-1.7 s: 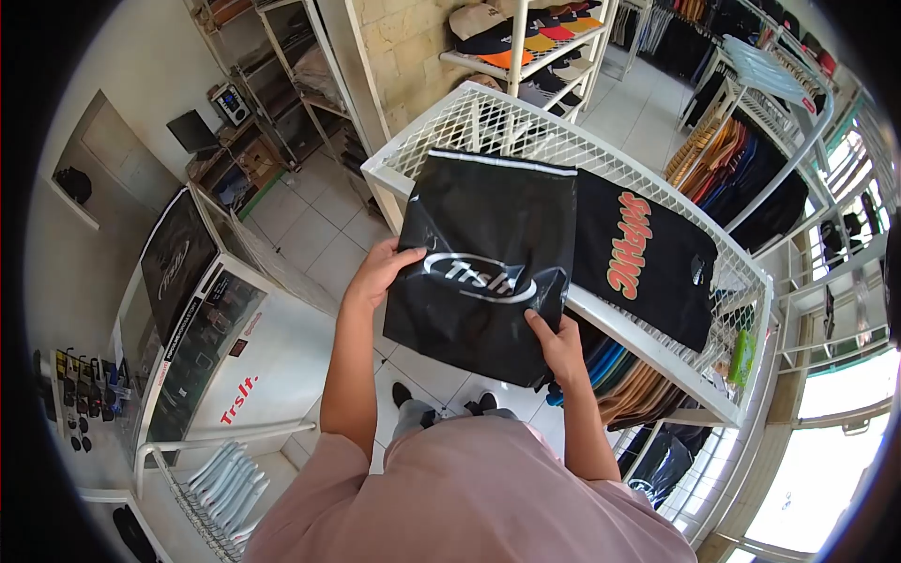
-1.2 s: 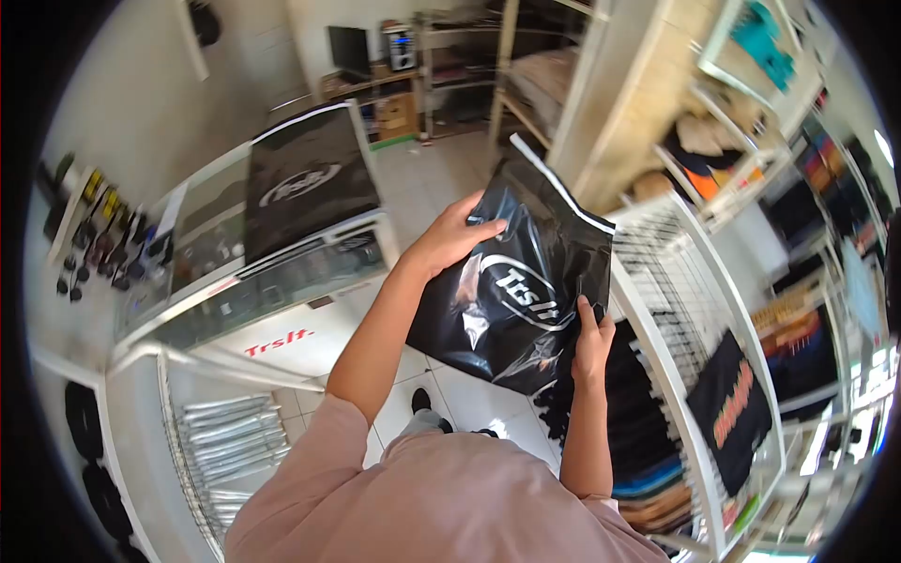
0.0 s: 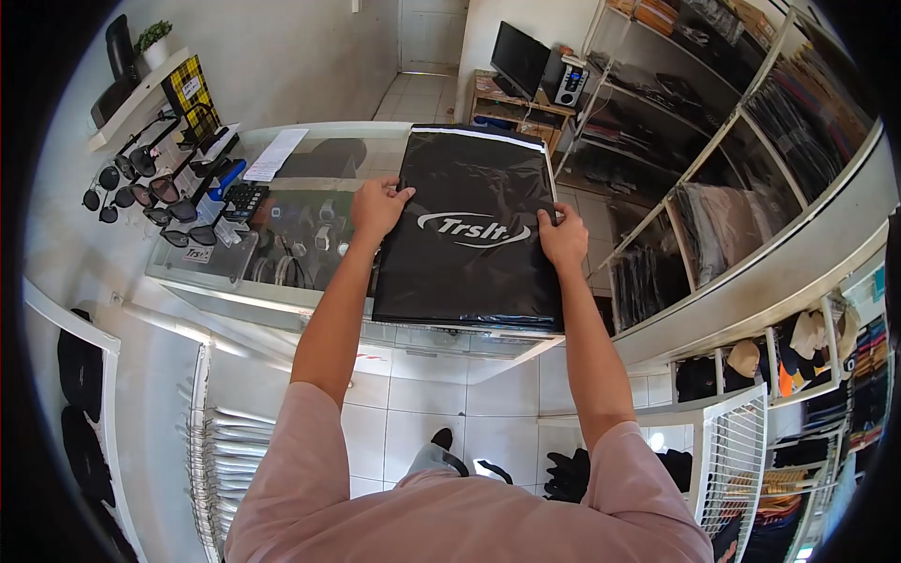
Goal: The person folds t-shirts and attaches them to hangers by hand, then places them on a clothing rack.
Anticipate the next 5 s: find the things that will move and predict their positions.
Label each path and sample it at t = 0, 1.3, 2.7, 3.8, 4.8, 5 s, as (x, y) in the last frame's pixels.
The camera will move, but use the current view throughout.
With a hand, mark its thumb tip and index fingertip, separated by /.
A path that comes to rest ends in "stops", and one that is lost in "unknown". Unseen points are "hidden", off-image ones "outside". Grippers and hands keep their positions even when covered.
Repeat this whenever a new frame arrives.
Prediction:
black plastic bag with white logo: (472, 228) (478, 233) (559, 285) stops
black t-shirt with red lettering: outside outside outside (706, 561) (699, 552) (699, 550)
left hand: (412, 194)/(394, 182) (396, 292)/(384, 267) (661, 547)/(668, 542) (725, 517)/(723, 511) (709, 538)/(715, 524) (711, 537)/(717, 523)
right hand: (540, 214)/(556, 208) (550, 303)/(568, 284) (676, 562)/(685, 559) outside outside outside

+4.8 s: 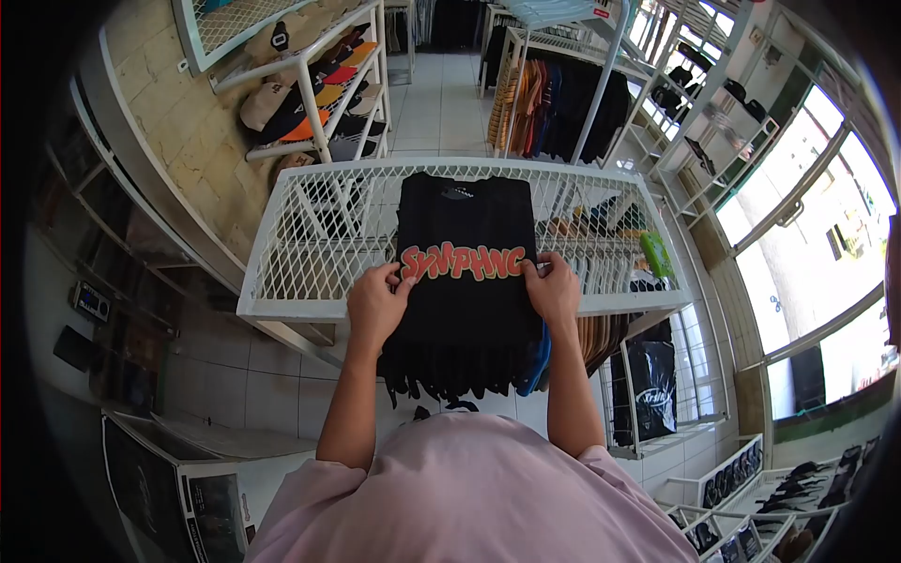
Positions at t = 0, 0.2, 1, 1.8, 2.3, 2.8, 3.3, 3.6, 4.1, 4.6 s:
black t-shirt with red lettering: (465, 262) (463, 260) (470, 254) (475, 224) (472, 206) (473, 223) (473, 246) (474, 277) (472, 268) (482, 268)
left hand: (410, 278)/(395, 267) (409, 274)/(396, 261) (425, 204)/(428, 201) (433, 297)/(420, 230) (418, 228)/(399, 220) (410, 187)/(396, 190) (426, 272)/(409, 228) (417, 276)/(396, 242) (429, 353)/(419, 308) (538, 211)/(525, 205)
right hand: (527, 264)/(539, 265) (527, 256)/(538, 253) (524, 202)/(518, 203) (521, 291)/(536, 236) (535, 224)/(547, 229) (548, 190)/(557, 198) (523, 264)/(547, 243) (536, 279)/(564, 260) (532, 327)/(550, 313) (522, 331)/(529, 335)

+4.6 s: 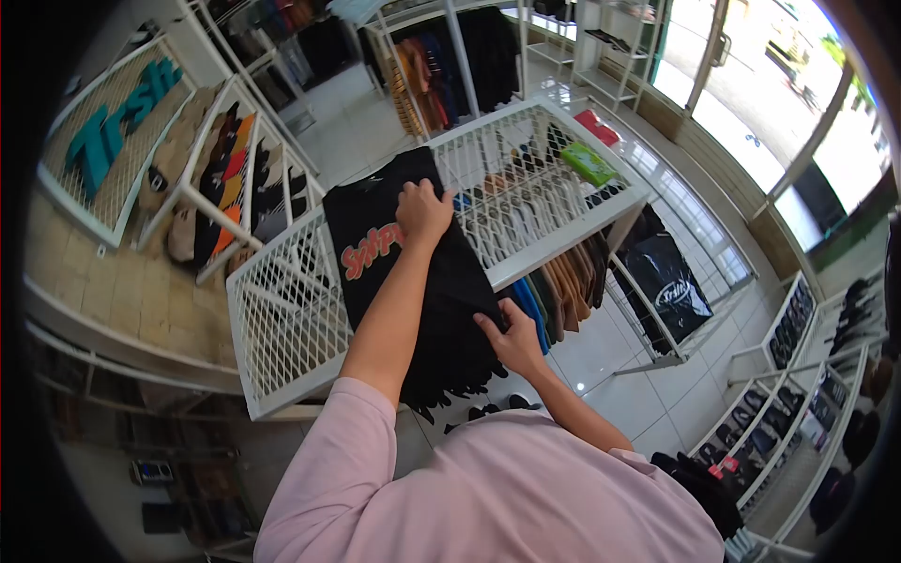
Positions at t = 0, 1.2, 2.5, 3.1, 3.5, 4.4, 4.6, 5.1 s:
black t-shirt with red lettering: (415, 274) (392, 258) (363, 258) (373, 278) (367, 287) (384, 293) stops
left hand: (443, 190)/(430, 191) (340, 217)/(337, 224) (259, 222)/(255, 225) (360, 378)/(358, 388) (355, 375)/(363, 371) (354, 388)/(360, 374) (366, 388)/(368, 380) (359, 384)/(343, 376)
right hand: (477, 316)/(489, 315) (375, 172)/(383, 173) (389, 97)/(401, 89) (459, 299)/(469, 305) (429, 301)/(446, 304) (509, 258)/(516, 243) (474, 268)/(482, 254) (289, 251)/(300, 234)

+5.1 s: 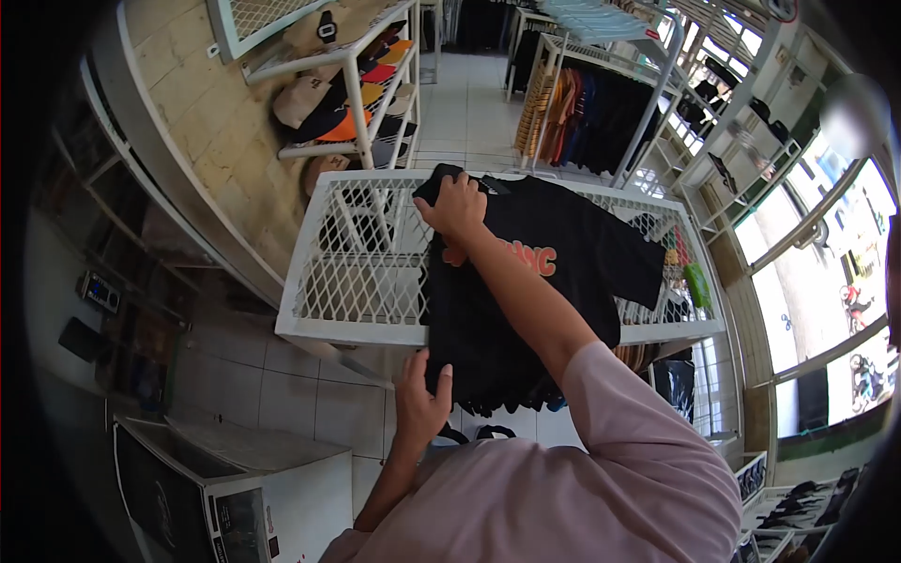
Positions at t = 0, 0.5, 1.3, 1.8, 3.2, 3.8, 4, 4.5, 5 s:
black t-shirt with red lettering: (521, 296) (543, 273) (568, 282) (510, 290) (557, 327) (568, 308) (553, 246) (534, 258) (529, 255)
left hand: (449, 368)/(432, 350) (532, 401)/(544, 362) (505, 240)/(490, 223) (343, 179)/(336, 172) (391, 368)/(389, 353) (414, 254)/(406, 238) (418, 158)/(406, 140) (420, 205)/(417, 211) (419, 199)/(413, 204)
right hand: (429, 195)/(450, 187) (570, 196)/(578, 198) (578, 221)/(591, 217) (578, 214)/(586, 219) (625, 324)/(626, 334) (647, 261)/(635, 268) (671, 188)/(655, 189) (607, 219)/(609, 220) (602, 220)/(617, 213)

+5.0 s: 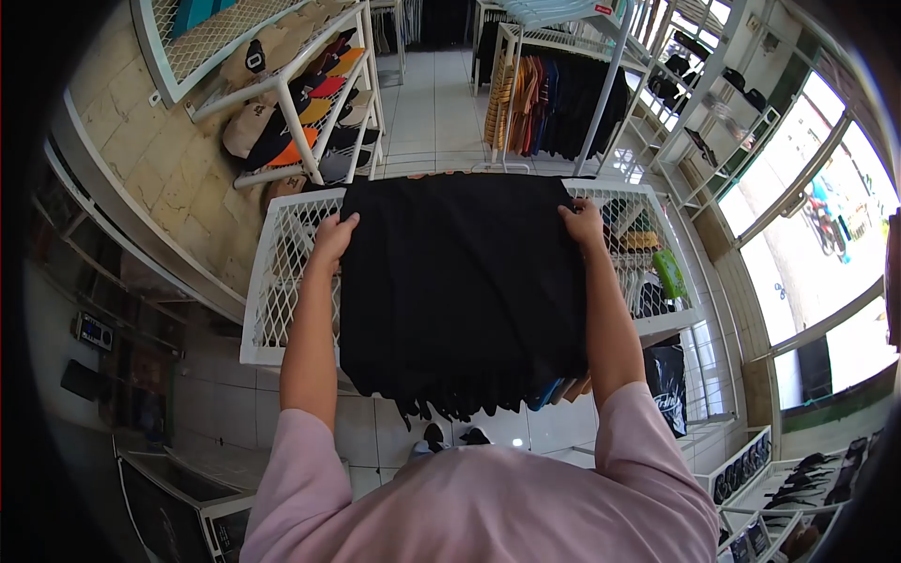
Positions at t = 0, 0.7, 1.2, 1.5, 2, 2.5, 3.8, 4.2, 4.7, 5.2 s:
black t-shirt with red lettering: (462, 267) (463, 269) (471, 273) (472, 278) (471, 277) (466, 289) (445, 278) stops
left hand: (359, 217)/(356, 221) (354, 342)/(333, 305) (322, 361)/(328, 348) (367, 391)/(358, 373) (351, 386)/(351, 363) (332, 403)/(331, 387) outside outside outside outside
right hand: (557, 214)/(575, 204) (576, 313)/(605, 280) (626, 331)/(634, 302) (587, 370)/(602, 346) (606, 364)/(607, 352) (604, 379)/(611, 373) outside outside outside (337, 554)/(315, 552)

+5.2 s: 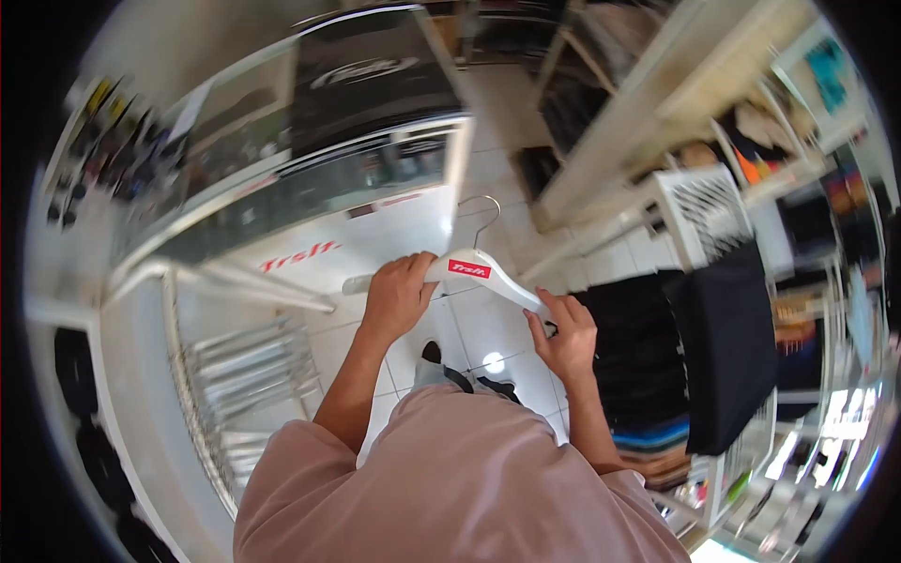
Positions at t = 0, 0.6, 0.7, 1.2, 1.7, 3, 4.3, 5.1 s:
white hanger with red label: (469, 269) (684, 410) (688, 417) (683, 416) (683, 372) hidden hidden hidden
left hand: (434, 283)/(430, 263) (676, 367)/(692, 352) (678, 354)/(706, 344) (686, 327)/(713, 329) (716, 326)/(733, 324) (720, 323)/(730, 318) (723, 340)/(730, 314) (702, 306)/(712, 302)
right hand: (534, 314)/(539, 290) (675, 439)/(696, 429) (676, 445)/(697, 437) (668, 445)/(691, 437) (674, 406)/(692, 400) (716, 431)/(727, 427) (727, 387)/(731, 397) (713, 430)/(731, 422)

